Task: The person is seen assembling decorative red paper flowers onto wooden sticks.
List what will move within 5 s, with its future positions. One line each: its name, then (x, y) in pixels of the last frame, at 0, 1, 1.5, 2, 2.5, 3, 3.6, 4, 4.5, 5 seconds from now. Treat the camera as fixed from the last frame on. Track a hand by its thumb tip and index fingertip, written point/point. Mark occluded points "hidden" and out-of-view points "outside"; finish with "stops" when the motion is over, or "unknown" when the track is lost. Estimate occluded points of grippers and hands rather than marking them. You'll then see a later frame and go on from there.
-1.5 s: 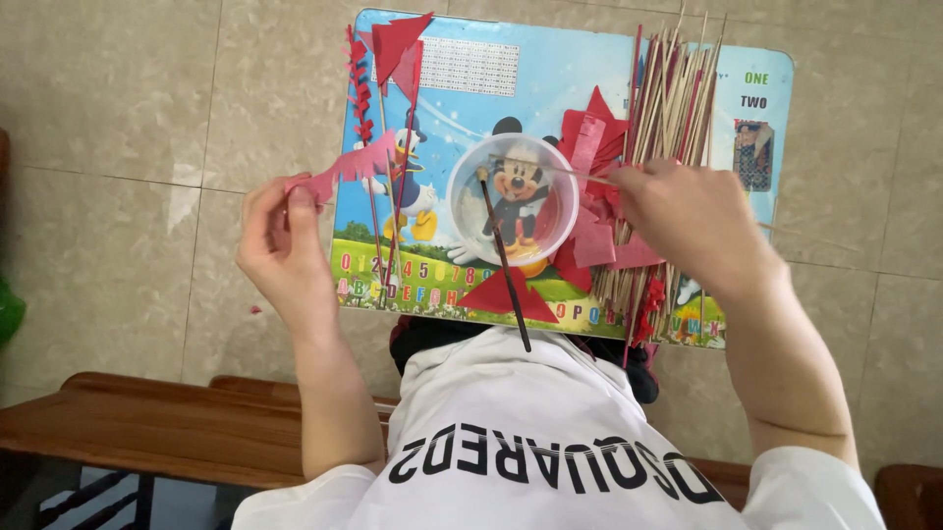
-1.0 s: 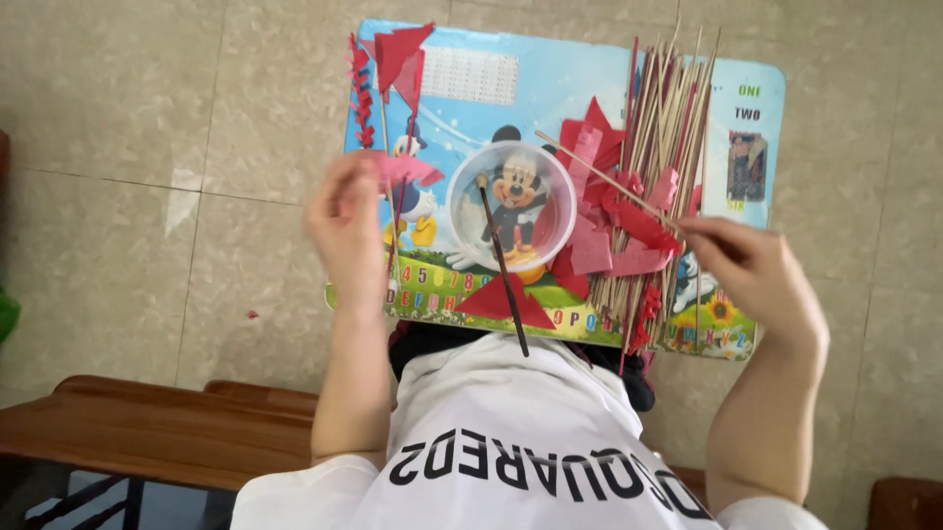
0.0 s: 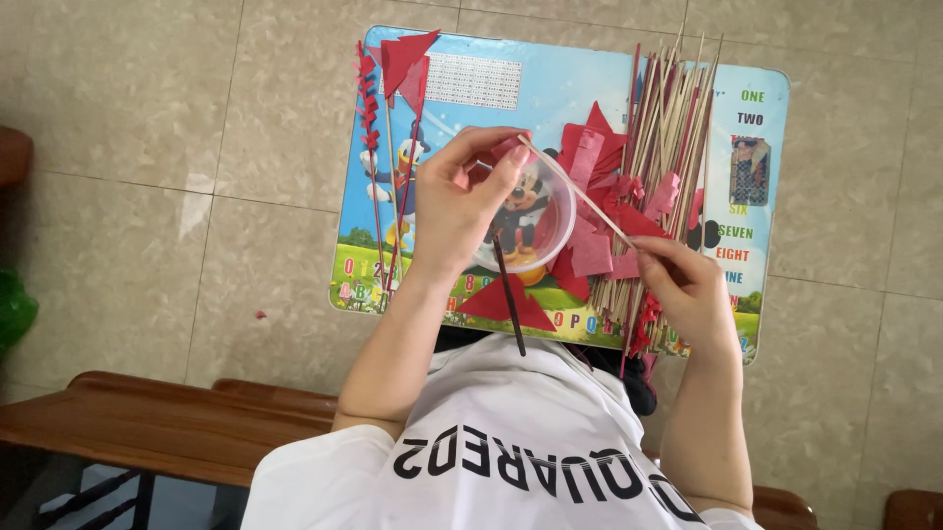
red fringed paper strip: (504, 155) (510, 159) (525, 173) (544, 184) (543, 193) (535, 187) (530, 178) (532, 190) (526, 185) (525, 180)
left hand: (518, 154)/(525, 136) (531, 158)/(536, 143) (535, 157)/(537, 147) (534, 161)/(544, 144) (529, 156)/(537, 135) (525, 156)/(532, 129) (523, 165)/(536, 124) (524, 165)/(526, 135) (514, 159)/(529, 143) (509, 155)/(525, 144)
right hand: (645, 260)/(635, 242) (643, 258)/(636, 242) (640, 260)/(637, 246) (643, 263)/(640, 251) (637, 263)/(636, 250) (635, 260)/(636, 244) (636, 258)/(628, 245) (635, 262)/(630, 250) (623, 273)/(612, 268) (626, 268)/(616, 259)

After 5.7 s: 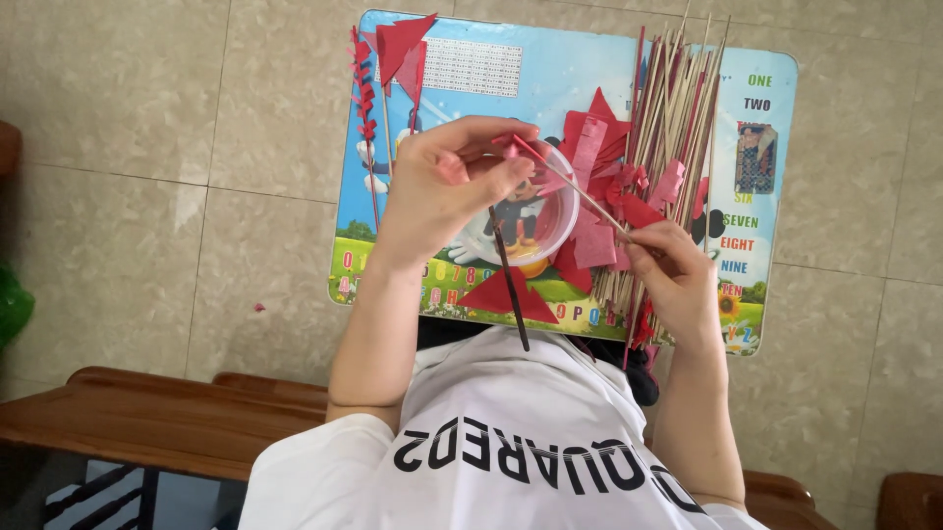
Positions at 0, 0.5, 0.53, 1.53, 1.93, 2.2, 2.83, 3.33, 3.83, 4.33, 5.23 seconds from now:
plain wooden stick: (606, 216) (597, 211) (597, 211) (591, 208) (583, 207) (567, 212) (553, 203) (560, 202) (555, 200) (555, 197) (555, 189)
red fringed paper strip: (516, 156) (503, 140) (503, 140) (500, 137) (524, 129) (525, 136) (525, 127) (546, 137) (538, 137) (541, 141) (551, 137)
left hand: (523, 165)/(532, 133) (531, 158)/(521, 95) (531, 158)/(522, 93) (540, 157)/(524, 82) (537, 145)/(530, 136) (542, 161)/(529, 147) (538, 154)/(537, 142) (551, 158)/(548, 144) (541, 155)/(536, 147) (552, 160)/(548, 139) (565, 164)/(557, 153)
right hand: (632, 251)/(628, 238) (628, 248)/(626, 236) (628, 248)/(627, 235) (621, 245)/(623, 229) (613, 244)/(612, 233) (595, 259)/(597, 250) (583, 262)/(588, 254) (587, 251)/(580, 250) (579, 250)/(574, 247) (574, 253)/(580, 247) (569, 259)/(556, 260)

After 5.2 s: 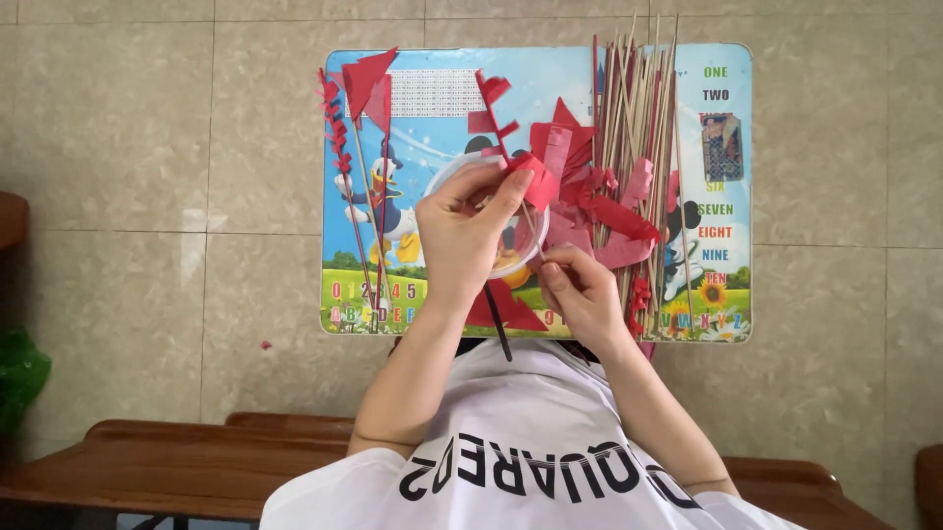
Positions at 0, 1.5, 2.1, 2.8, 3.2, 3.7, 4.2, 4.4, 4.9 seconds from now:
plain wooden stick: (523, 203) (530, 179) (532, 175) (522, 166) (516, 180) (511, 183) (355, 206) (315, 204) (384, 182)
red fringed paper strip: (513, 155) (514, 139) (516, 131) (500, 123) (470, 144) (459, 145) (268, 204) (223, 217) (293, 187)
left hand: (524, 180)/(516, 170) (546, 185)/(538, 180) (550, 192)/(541, 184) (551, 197)/(544, 191) (540, 204)/(539, 190) (519, 195)/(523, 190) (335, 211)/(339, 203) (287, 214)/(290, 207) (352, 187)/(355, 174)
right hand: (549, 267)/(537, 269) (560, 247)/(567, 248) (553, 250)/(569, 245) (551, 238)/(563, 231) (563, 225)/(576, 219) (564, 227)/(570, 221) (531, 215)/(517, 196) (528, 190)/(517, 169) (483, 255)/(478, 200)

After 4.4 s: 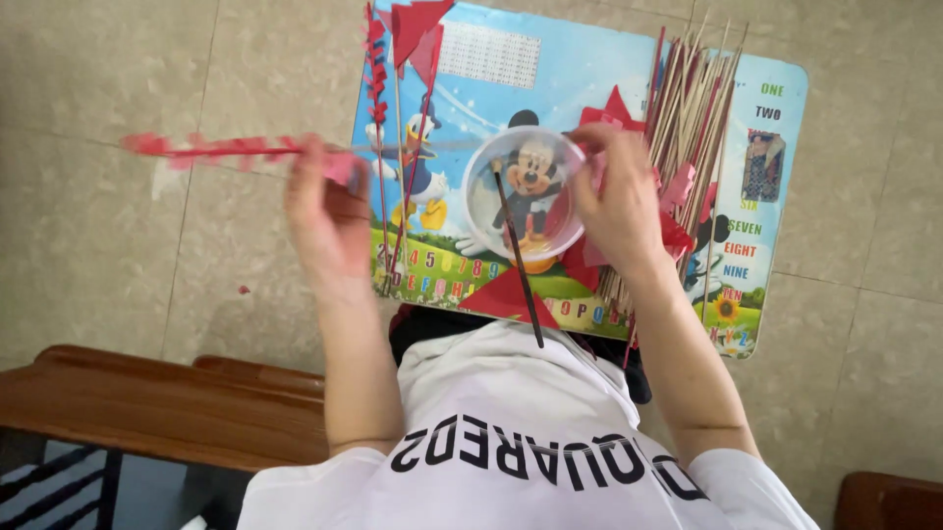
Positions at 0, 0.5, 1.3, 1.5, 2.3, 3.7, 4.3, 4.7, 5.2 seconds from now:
plain wooden stick: (346, 150) (426, 139) (519, 157) (521, 156) (489, 143) (530, 171) (544, 170) (546, 155) (575, 155)
red fringed paper strip: (243, 147) (325, 127) (433, 133) (434, 134) (409, 131) (467, 126) (489, 124) (494, 71) (564, 75)
left hand: (315, 157)/(317, 149) (393, 138)/(396, 125) (506, 150)/(508, 145) (503, 152)/(505, 144) (483, 144)/(481, 133) (551, 188)/(546, 148) (564, 183)/(558, 160) (559, 174)/(559, 171) (586, 203)/(588, 194)
right hand: (576, 172)/(569, 149) (509, 233)/(514, 175) (558, 226)/(550, 213) (555, 227)/(550, 212) (603, 265)/(592, 241) (596, 219)/(600, 206) (593, 221)/(595, 206) (587, 234)/(582, 218) (580, 256)/(580, 243)

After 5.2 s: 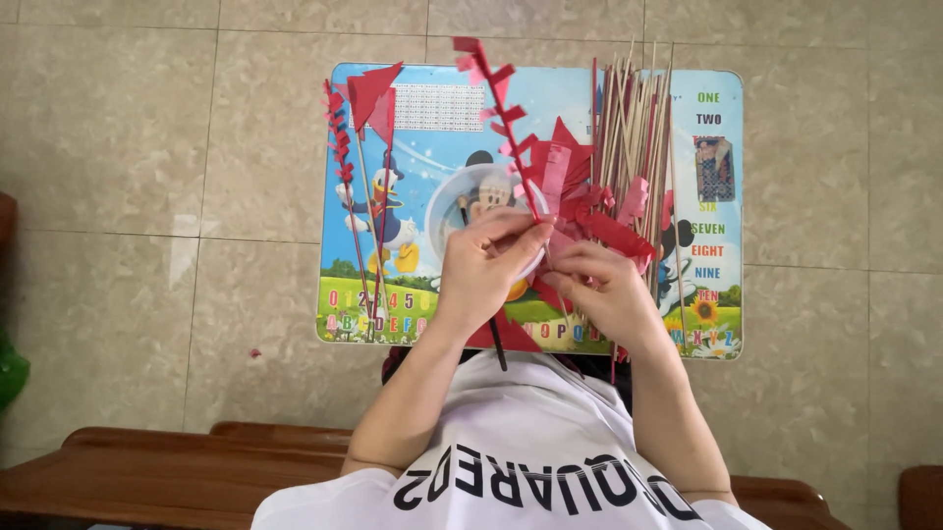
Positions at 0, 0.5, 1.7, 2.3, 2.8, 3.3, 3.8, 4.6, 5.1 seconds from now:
plain wooden stick: (528, 191) (534, 185) (549, 160) (296, 174) (388, 205) stops
red fringed paper strip: (504, 124) (525, 119) (558, 101) (240, 117) (388, 153) stops
red fringed paper strip: (556, 171) (556, 171) (556, 171) (556, 171) (556, 171) (556, 171) (558, 185) (591, 179) (498, 158)
curled pink-red paper strip: (635, 200) (635, 200) (635, 200) (635, 200) (635, 200) hidden hidden (628, 195) (611, 211)
left hand: (543, 234)/(545, 225) (543, 233)/(545, 229) (535, 236)/(536, 224) (303, 176)/(309, 160) (371, 205)/(354, 187) (442, 203)/(441, 185) (466, 193)/(467, 172) (577, 207)/(577, 187) (493, 153)/(499, 147)
right hand: (552, 283)/(551, 270) (543, 294)/(539, 277) (531, 287)/(538, 275) (595, 254)/(592, 232) (650, 211)/(657, 199) (564, 167)/(576, 149) (571, 168)/(582, 158) (627, 168)/(628, 134) (630, 197)/(618, 175)

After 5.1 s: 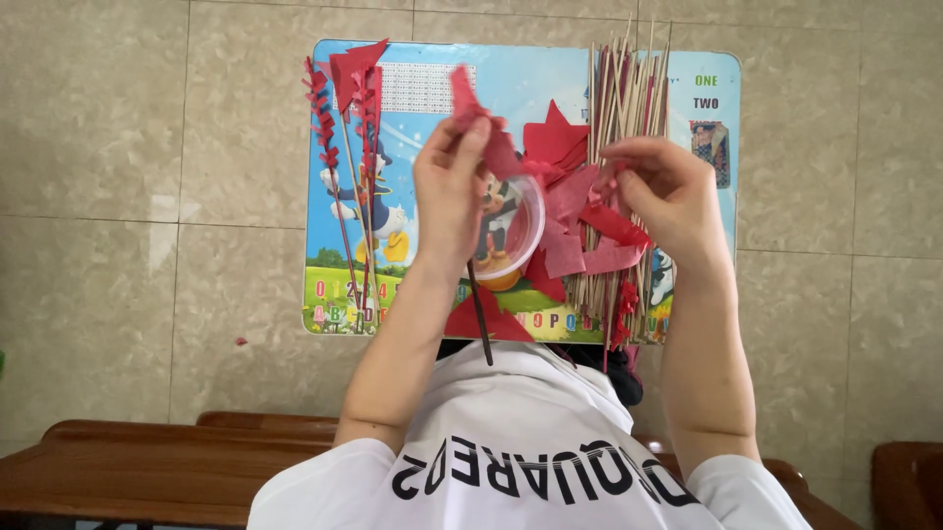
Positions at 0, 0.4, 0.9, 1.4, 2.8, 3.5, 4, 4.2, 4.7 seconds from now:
red fringed paper strip: (483, 130) (485, 156) (465, 156) (429, 170) (354, 209) (387, 186) (496, 175) (512, 169) (514, 177)
curled pink-red paper strip: (604, 187) (578, 192) (584, 187) (584, 187) hidden hidden hidden hidden hidden
red-dyed wooden stick: hidden hidden hidden (659, 193) (631, 198) (633, 208) (598, 236) (588, 232) (579, 240)
left hand: (480, 125)/(487, 118) (472, 136)/(473, 128) (474, 165)/(477, 143) (421, 159)/(435, 148) (356, 183)/(360, 172) (396, 176)/(396, 166) (494, 159)/(495, 140) (511, 161)/(517, 139) (516, 168)/(521, 144)
right hand: (625, 173)/(612, 149) (586, 207)/(577, 182) (625, 134)/(639, 131) (665, 131)/(677, 132) (508, 191)/(509, 182) (578, 199)/(576, 186) (586, 220)/(584, 206) (578, 218)/(573, 205) (576, 220)/(568, 207)

